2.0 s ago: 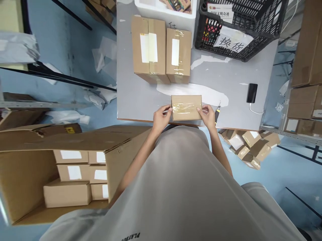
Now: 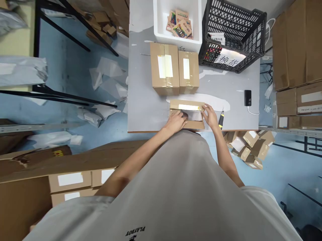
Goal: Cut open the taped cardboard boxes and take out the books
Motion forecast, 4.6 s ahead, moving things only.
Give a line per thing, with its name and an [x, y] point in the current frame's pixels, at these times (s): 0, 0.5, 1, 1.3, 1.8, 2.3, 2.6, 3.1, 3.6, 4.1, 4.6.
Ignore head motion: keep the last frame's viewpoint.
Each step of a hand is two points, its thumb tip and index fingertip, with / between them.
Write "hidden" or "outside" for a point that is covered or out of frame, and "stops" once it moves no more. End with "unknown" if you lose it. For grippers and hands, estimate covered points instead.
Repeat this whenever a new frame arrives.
white foam wrapping sheet: [194, 116] [194, 116] [194, 116] [194, 116] [194, 116] [194, 116] [194, 116] [194, 116] [188, 112] [190, 110] [185, 106]
left hand: [186, 122]/[186, 121] [178, 120]/[177, 112] [173, 123]/[171, 115] [180, 117]/[186, 117] [175, 115]/[177, 110] [169, 115]/[170, 111] [163, 116]/[169, 110] [166, 115]/[170, 109] [178, 113]/[183, 105] [184, 106]/[182, 110] [176, 101]/[172, 104]
right hand: [201, 110]/[201, 107] [201, 95]/[205, 93] [196, 99]/[198, 96] [199, 105]/[199, 104] [195, 113]/[194, 109] [210, 113]/[210, 109] [207, 115]/[207, 109] [206, 115]/[203, 108] [203, 115]/[200, 111] [197, 121]/[194, 118] [196, 114]/[196, 106]

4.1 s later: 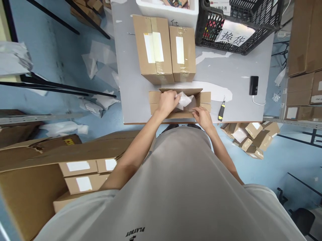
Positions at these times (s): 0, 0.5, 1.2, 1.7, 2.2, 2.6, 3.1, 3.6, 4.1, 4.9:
small taped cardboard box: [181, 102] [182, 103] [179, 101] [179, 101] [179, 101] [180, 102] [182, 104] [180, 110] [174, 104] [174, 104]
white foam wrapping sheet: [185, 101] [175, 97] [194, 96] [234, 89] [224, 90] [216, 90] stops
small pink picture book: hidden [183, 105] [183, 105] [183, 105] [183, 105] [182, 104] [180, 102] [182, 104] [187, 106] [187, 89]
left hand: [179, 96]/[177, 100] [168, 91]/[164, 95] [190, 107]/[187, 107] [202, 99]/[200, 98] [178, 100]/[178, 101] [175, 105]/[179, 104] [177, 116]/[181, 112] [175, 110]/[178, 104] [183, 106]/[184, 102] [183, 101]/[184, 101]
right hand: [194, 113]/[191, 110] [192, 106]/[192, 97] [192, 107]/[200, 91] [227, 96]/[226, 96] unknown

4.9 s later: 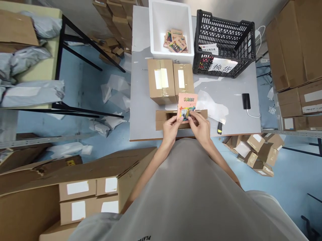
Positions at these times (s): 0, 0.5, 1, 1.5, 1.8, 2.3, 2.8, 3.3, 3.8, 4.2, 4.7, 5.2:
small pink picture book: [187, 107] [188, 111] [180, 109] [183, 106] [182, 111] [179, 108] [187, 108] [186, 115] [183, 112] [185, 114] [186, 115] [181, 115]
left hand: [184, 117]/[185, 117] [182, 119]/[180, 113] [173, 117]/[174, 116] [182, 119]/[183, 115] [172, 113]/[173, 114] [173, 115]/[173, 114] [182, 120]/[181, 122] [176, 119]/[175, 118] [186, 126]/[187, 126] [174, 118]/[176, 119] [177, 118]/[176, 115] [175, 118]/[170, 117]
right hand: [189, 117]/[186, 113] [191, 115]/[190, 113] [190, 114]/[191, 109] [187, 116]/[184, 114] [190, 116]/[186, 114] [193, 112]/[193, 107] [189, 115]/[187, 119] [191, 116]/[189, 115] [183, 119]/[184, 117] [192, 117]/[190, 116] [193, 118]/[190, 116] [191, 117]/[189, 113]

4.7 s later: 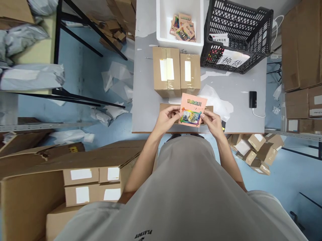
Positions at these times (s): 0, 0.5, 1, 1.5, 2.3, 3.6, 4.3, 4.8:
small pink picture book: [192, 110] [187, 111] [192, 111] [187, 112] [193, 107] [184, 112] [190, 111] [188, 115]
left hand: [183, 113]/[182, 110] [181, 113]/[176, 111] [179, 110]/[178, 110] [175, 107]/[178, 107] [197, 120]/[201, 116] [178, 111]/[174, 104] [176, 113]/[174, 108] [173, 119]/[177, 104]
right hand: [201, 114]/[196, 112] [198, 114]/[195, 109] [199, 112]/[197, 111] [198, 112]/[195, 113] [184, 111]/[181, 112] [196, 117]/[191, 114] [197, 114]/[198, 113] [189, 120]/[192, 114]

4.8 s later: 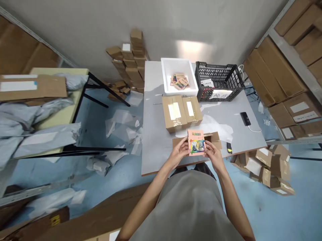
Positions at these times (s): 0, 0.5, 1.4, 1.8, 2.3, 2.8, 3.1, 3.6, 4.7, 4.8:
small taped cardboard box: [196, 144] [196, 144] [196, 144] [196, 144] [196, 144] [196, 144] [196, 144] [196, 144] [224, 154] [228, 156]
white foam wrapping sheet: [216, 129] [216, 129] [217, 124] [220, 119] [199, 144] [197, 145] [196, 146] [196, 145] [232, 158] [237, 161]
small pink picture book: [196, 143] [180, 78] [172, 80] stops
left hand: [192, 149]/[190, 136] [170, 80]/[164, 78] [197, 133]/[192, 131] [222, 140]/[219, 125] [195, 141]/[192, 139] [192, 149]/[193, 148] [191, 147]/[191, 144] [173, 144]/[171, 142] unknown
right hand: [204, 147]/[203, 141] [194, 82]/[195, 81] [217, 127]/[217, 127] [219, 133]/[219, 136] [204, 146]/[200, 140] [200, 142]/[198, 145] [198, 145]/[197, 143] [222, 133]/[219, 133] [266, 159]/[250, 152] [270, 162]/[254, 155]

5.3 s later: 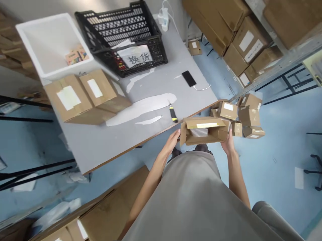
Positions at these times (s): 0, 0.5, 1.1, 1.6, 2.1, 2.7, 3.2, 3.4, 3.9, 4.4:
small taped cardboard box: [205, 131] [257, 121] [223, 123] stops
white foam wrapping sheet: [199, 133] [261, 113] hidden hidden hidden hidden hidden hidden hidden hidden
larger taped cardboard box with white label: [69, 99] [69, 99] [69, 99] [69, 99] [69, 99] [69, 99] [71, 98] [79, 98] [89, 120] [102, 131]
left hand: [182, 128]/[187, 129] [257, 104]/[254, 105] [221, 121]/[217, 124] [184, 121]/[181, 123] [101, 144]/[109, 144] [78, 128]/[80, 129] unknown
right hand: [231, 127]/[219, 124] [297, 130]/[282, 121] [238, 118]/[233, 121] [200, 108]/[197, 111] [140, 127]/[147, 127] [97, 126]/[107, 127] [85, 112]/[92, 109] [82, 110]/[90, 107] [98, 130]/[101, 131] [76, 108]/[79, 103]

